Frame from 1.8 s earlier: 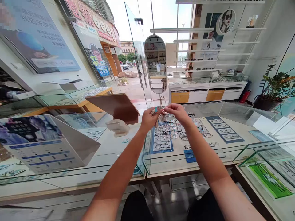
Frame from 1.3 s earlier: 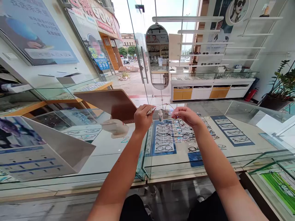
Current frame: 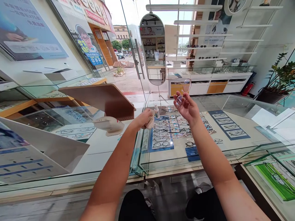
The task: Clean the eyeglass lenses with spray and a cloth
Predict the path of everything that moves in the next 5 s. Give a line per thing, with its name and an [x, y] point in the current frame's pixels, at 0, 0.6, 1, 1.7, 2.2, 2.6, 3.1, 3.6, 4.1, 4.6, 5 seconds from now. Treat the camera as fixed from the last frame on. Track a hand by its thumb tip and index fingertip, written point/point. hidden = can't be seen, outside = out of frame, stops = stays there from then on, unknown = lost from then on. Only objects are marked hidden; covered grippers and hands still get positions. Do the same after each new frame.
thin metal-frame eyeglasses: [181, 94] [181, 97] [177, 101] [168, 107] [157, 108] [156, 108] [164, 102] [167, 101] [165, 103] stops
small white spray bottle: [157, 111] [157, 111] [156, 110] [146, 105] [148, 109] [147, 109] [149, 110] [143, 105] [151, 111] stops
left hand: [155, 113]/[152, 114] [151, 117]/[148, 115] [158, 114]/[155, 110] [152, 106]/[152, 108] [152, 103]/[152, 111] [153, 104]/[152, 112] [156, 107]/[154, 112] [149, 106]/[147, 107] [155, 114]/[153, 112] [152, 120]/[146, 121] [153, 123]/[147, 123]
right hand: [185, 93]/[182, 96] [184, 93]/[181, 96] [181, 95]/[178, 98] [167, 103]/[168, 105] [157, 112]/[159, 114] [156, 113]/[158, 115] [166, 103]/[166, 106] [168, 102]/[168, 104] [166, 103]/[167, 106] stops

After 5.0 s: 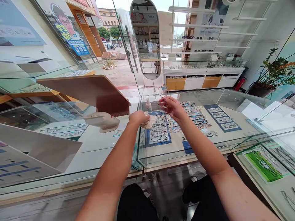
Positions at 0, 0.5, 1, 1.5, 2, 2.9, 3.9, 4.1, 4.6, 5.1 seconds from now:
beige cleaning cloth: [148, 122] [151, 117] [156, 107] [160, 106] [165, 108] [173, 109] [166, 108] [166, 109] [161, 108] [164, 108]

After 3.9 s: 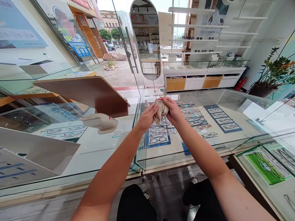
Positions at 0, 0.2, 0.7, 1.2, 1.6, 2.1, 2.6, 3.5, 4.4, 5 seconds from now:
thin metal-frame eyeglasses: [161, 96] [161, 96] [158, 96] [160, 96] [162, 96] [161, 96] [158, 97] [153, 102] stops
beige cleaning cloth: [160, 110] [161, 111] [156, 110] [160, 110] [161, 109] [162, 111] [157, 113] [150, 107] [151, 109] [150, 112]
left hand: [160, 104]/[162, 107] [163, 108]/[163, 107] [158, 103]/[158, 106] [160, 105]/[162, 106] [160, 108]/[163, 105] [161, 108]/[164, 108] [159, 104]/[160, 106] [146, 96]/[151, 101] [157, 104]/[155, 103] [156, 104]/[153, 105]
right hand: [161, 98]/[161, 100] [161, 97]/[161, 100] [157, 100]/[157, 103] [161, 97]/[160, 101] [162, 96]/[163, 99] [162, 97]/[161, 100] [158, 101]/[158, 104] [155, 106]/[157, 109] [154, 106]/[156, 110] [153, 109]/[155, 113]

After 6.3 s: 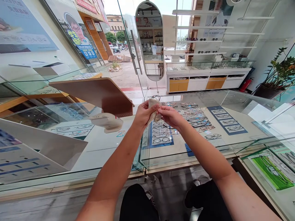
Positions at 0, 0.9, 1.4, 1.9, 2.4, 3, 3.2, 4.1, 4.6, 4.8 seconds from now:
thin metal-frame eyeglasses: [157, 103] [157, 103] [156, 103] [162, 102] [162, 115] [184, 208] [188, 218] hidden hidden hidden
beige cleaning cloth: [153, 109] [154, 109] [153, 110] [153, 104] [153, 118] [154, 202] [165, 217] hidden hidden hidden
left hand: [159, 104]/[156, 105] [160, 106]/[157, 102] [149, 95]/[155, 103] [140, 90]/[147, 94] [142, 103]/[150, 98] [173, 201]/[159, 165] [191, 217]/[180, 184] unknown
right hand: [157, 111]/[157, 113] [158, 109]/[159, 113] [157, 110]/[158, 114] [168, 101]/[169, 105] [168, 122]/[164, 122] outside/[216, 217] outside unknown

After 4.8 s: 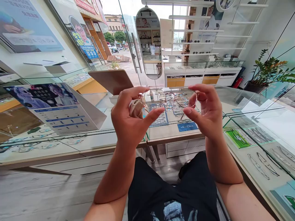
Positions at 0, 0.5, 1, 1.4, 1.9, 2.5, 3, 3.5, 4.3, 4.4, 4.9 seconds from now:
thin metal-frame eyeglasses: [169, 99] [171, 101] [153, 97] [151, 97] [157, 94] stops
beige cleaning cloth: [136, 108] [139, 111] [128, 107] [124, 105] [130, 104] [132, 105] [131, 107] [131, 108] [133, 106] [134, 107] [136, 109]
left hand: [164, 107]/[150, 90] [168, 110]/[152, 93] [148, 107]/[136, 91] [145, 106]/[133, 89] [154, 103]/[141, 88] [152, 106]/[142, 90] [153, 103]/[137, 88] [156, 101]/[133, 86] [156, 104]/[135, 87] [156, 103]/[136, 87] [155, 100]/[140, 87]
right hand: [181, 109]/[187, 88] [184, 109]/[186, 92] [161, 108]/[166, 90] [158, 110]/[164, 91] [165, 106]/[167, 87] [161, 109]/[166, 88] [162, 107]/[164, 84] [167, 101]/[172, 76] [182, 89]/[177, 90] [182, 88]/[177, 89] [180, 86]/[177, 89]

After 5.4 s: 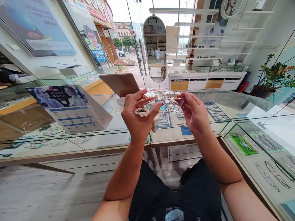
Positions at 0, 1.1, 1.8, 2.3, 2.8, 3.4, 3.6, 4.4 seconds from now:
thin metal-frame eyeglasses: [167, 99] [162, 109] [167, 95] [166, 97] [166, 98] [165, 98] [165, 96] [167, 94]
beige cleaning cloth: [147, 115] [159, 133] [146, 123] stops
black-frame eyeglasses: hidden hidden [186, 124] [186, 124] [186, 124] [186, 124] [186, 124] [160, 120]
left hand: [162, 102]/[147, 91] [161, 108]/[163, 113] [150, 107]/[148, 110] [144, 108]/[143, 111] [144, 108]/[143, 111] [145, 108]/[144, 112] [145, 108]/[144, 112] [148, 110]/[146, 115]
right hand: [185, 93]/[182, 95] [165, 116]/[164, 116] [172, 96]/[171, 97] [170, 99]/[170, 100] [171, 100]/[170, 100] [170, 97]/[169, 98] [169, 94]/[169, 95] [164, 117]/[162, 117]

